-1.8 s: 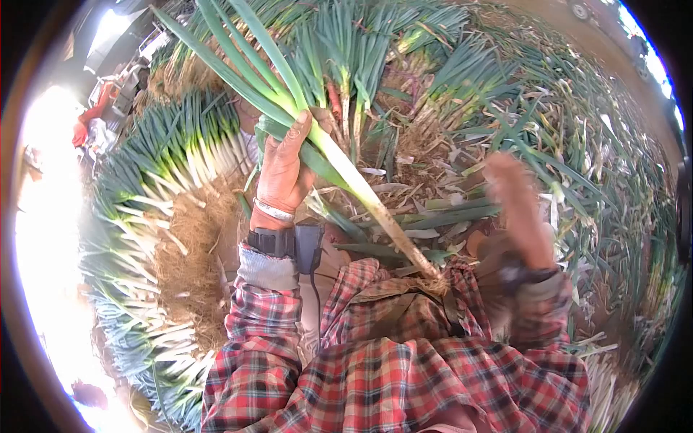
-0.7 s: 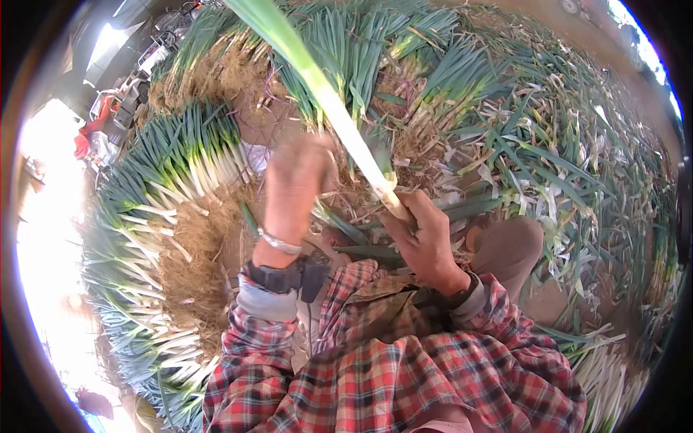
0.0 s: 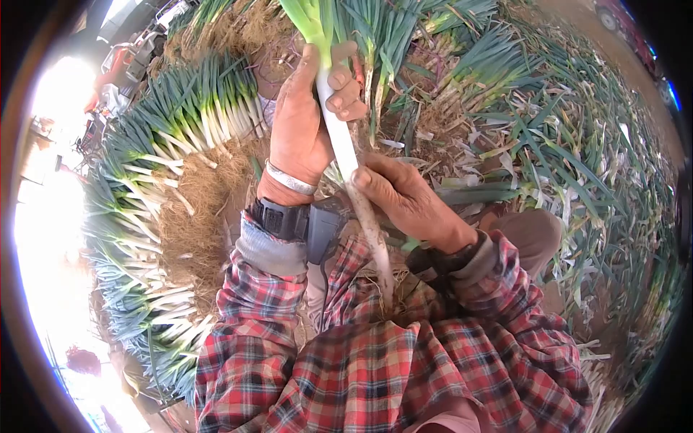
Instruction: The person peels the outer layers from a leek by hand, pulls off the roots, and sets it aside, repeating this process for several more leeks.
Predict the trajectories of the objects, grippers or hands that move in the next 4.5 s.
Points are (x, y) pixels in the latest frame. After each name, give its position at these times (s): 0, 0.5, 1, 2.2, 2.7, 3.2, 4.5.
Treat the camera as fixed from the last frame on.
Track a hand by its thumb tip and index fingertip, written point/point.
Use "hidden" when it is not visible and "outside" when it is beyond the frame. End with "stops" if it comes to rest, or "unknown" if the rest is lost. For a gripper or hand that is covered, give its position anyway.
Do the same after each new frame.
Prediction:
slender leek: (331, 108) (238, 105) (320, 122) (296, 140) (296, 158) (270, 172) (297, 173)
left hand: (305, 49)/(353, 48) (207, 78)/(230, 65) (303, 74)/(310, 68) (250, 113)/(258, 90) (229, 134)/(247, 97) (180, 152)/(200, 115) (254, 127)/(276, 113)
right hand: (359, 176)/(356, 187) (564, 146)/(568, 135) (363, 181)/(369, 163) (365, 198)/(372, 188) (366, 202)/(366, 193) (383, 212)/(386, 202) (379, 205)/(387, 198)

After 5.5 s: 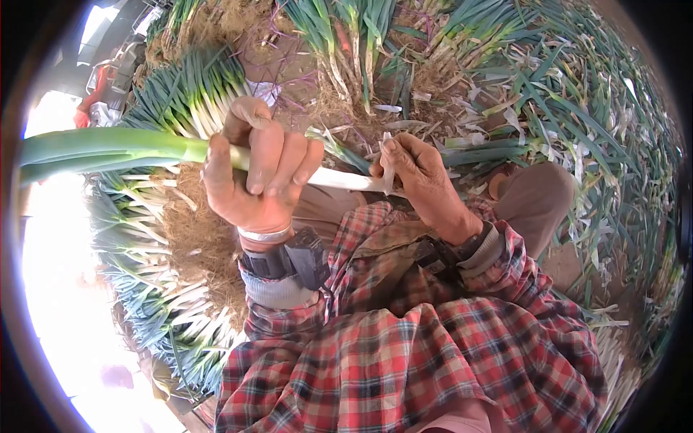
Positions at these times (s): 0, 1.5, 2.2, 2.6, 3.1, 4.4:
slender leek: (240, 159) (222, 130) (211, 146) (193, 173) (156, 218) hidden
left hand: (204, 138)/(256, 121) (146, 119)/(176, 98) (148, 121)/(153, 123) (125, 168)/(130, 168) (112, 223)/(112, 209) (199, 309)/(202, 311)
right hand: (386, 147)/(380, 159) (354, 170)/(341, 142) (418, 167)/(414, 163) (393, 154)/(385, 126) (277, 220)/(278, 220) (386, 128)/(391, 131)

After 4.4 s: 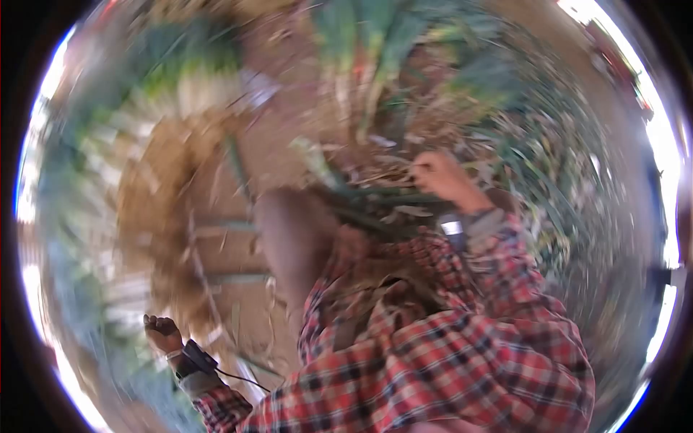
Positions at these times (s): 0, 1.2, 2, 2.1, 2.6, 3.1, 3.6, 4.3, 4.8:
thick leek: hidden (467, 101) (448, 106) (455, 89) (430, 77) (447, 78) (448, 86) (441, 62) (430, 67)
left hand: (149, 313)/(153, 316) (392, 97)/(394, 100) (381, 204)/(378, 185) (396, 155)/(389, 135) (441, 58)/(429, 54) (433, 110)/(422, 107) (430, 12)/(433, 29) (438, 6)/(448, 19) (423, 15)/(432, 20)
right hand: (416, 167)/(416, 170) (446, 109)/(440, 113) (449, 118)/(433, 117) (454, 120)/(436, 116) (446, 112)/(439, 91) (454, 120)/(447, 111) (470, 124)/(449, 107) (449, 97)/(467, 75) (442, 126)/(464, 117)

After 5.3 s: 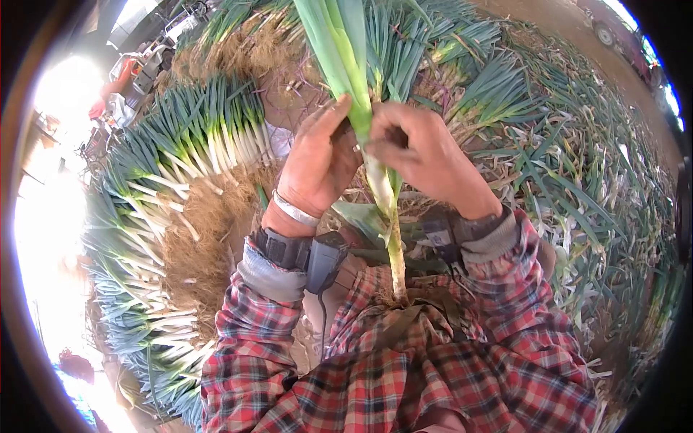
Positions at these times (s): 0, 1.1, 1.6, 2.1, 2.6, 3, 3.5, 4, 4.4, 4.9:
thick leek: (364, 132) (349, 157) (350, 160) (312, 159) (345, 166) (337, 173) (250, 161) (327, 135) (334, 148) (299, 147)
left hand: (335, 94)/(364, 91) (323, 117)/(338, 111) (322, 123)/(336, 115) (254, 97)/(303, 84) (298, 114)/(349, 126) (283, 112)/(333, 130) (188, 86)/(209, 101) (274, 79)/(309, 65) (318, 115)/(320, 108) (274, 109)/(278, 105)
right hand: (376, 156)/(383, 150) (409, 196)/(416, 198) (378, 195)/(387, 195) (443, 227)/(445, 222) (365, 209)/(379, 211) (382, 200)/(388, 206) (449, 237)/(456, 230) (369, 232)/(361, 199) (355, 199)/(358, 178) (353, 242)/(356, 206)

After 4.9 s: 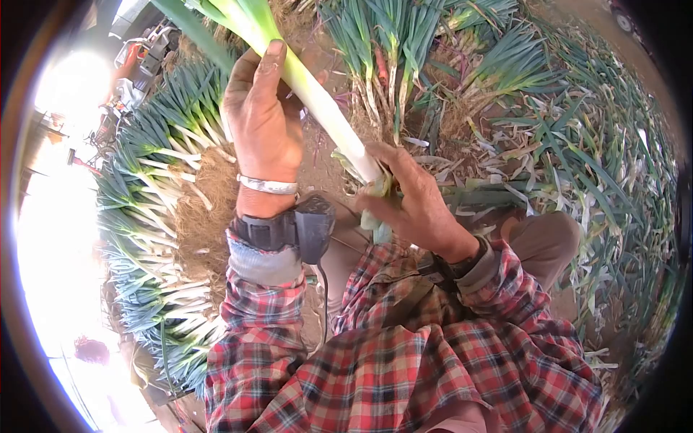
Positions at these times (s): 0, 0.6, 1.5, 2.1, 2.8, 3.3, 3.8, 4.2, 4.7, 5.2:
thick leek: (307, 89) (337, 110) (303, 113) (290, 137) (258, 163) (252, 153) (262, 166) (241, 149) (268, 127) (233, 166)
left hand: (278, 48)/(284, 47) (287, 46)/(293, 47) (207, 71)/(220, 53) (187, 108)/(206, 66) (147, 155)/(156, 120) (133, 130)/(147, 129) (164, 116)/(174, 120) (152, 116)/(160, 120) (158, 92)/(205, 59) (117, 142)/(146, 121)
right hand: (368, 193)/(370, 155) (415, 193)/(421, 183) (394, 171)/(397, 155) (386, 183)/(394, 169) (481, 154)/(479, 162) (433, 199)/(430, 163) (441, 258)/(454, 246) (533, 203)/(537, 184) (354, 193)/(364, 169) (496, 178)/(501, 174)

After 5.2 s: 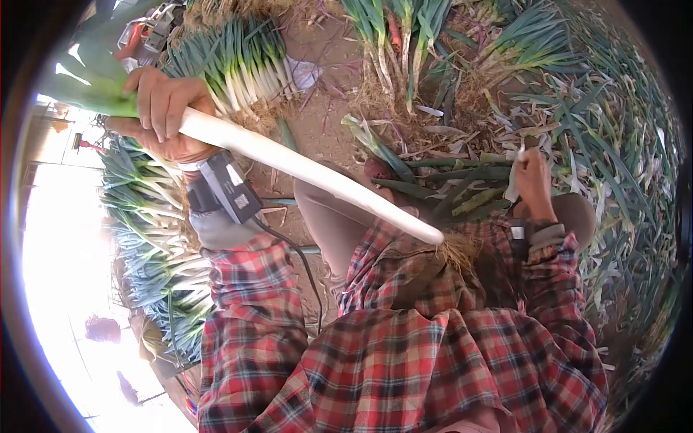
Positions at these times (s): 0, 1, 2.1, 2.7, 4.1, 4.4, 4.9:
thick leek: (222, 133) (236, 147) hidden hidden hidden hidden hidden
broad-leaved leek: hidden hidden hidden (503, 57) (439, 42) (436, 90) (423, 82)
left hand: (103, 122)/(128, 96) (182, 142)/(199, 128) (241, 265)/(249, 257) (359, 62)/(361, 64) (446, 44)/(442, 48) (444, 100)/(437, 91) (391, 68)/(392, 71)
right hand: (513, 154)/(518, 151) (473, 231)/(473, 211) (357, 131)/(365, 126) (480, 74)/(485, 71) (451, 80)/(442, 76) (447, 126)/(441, 115) (440, 133)/(439, 124)

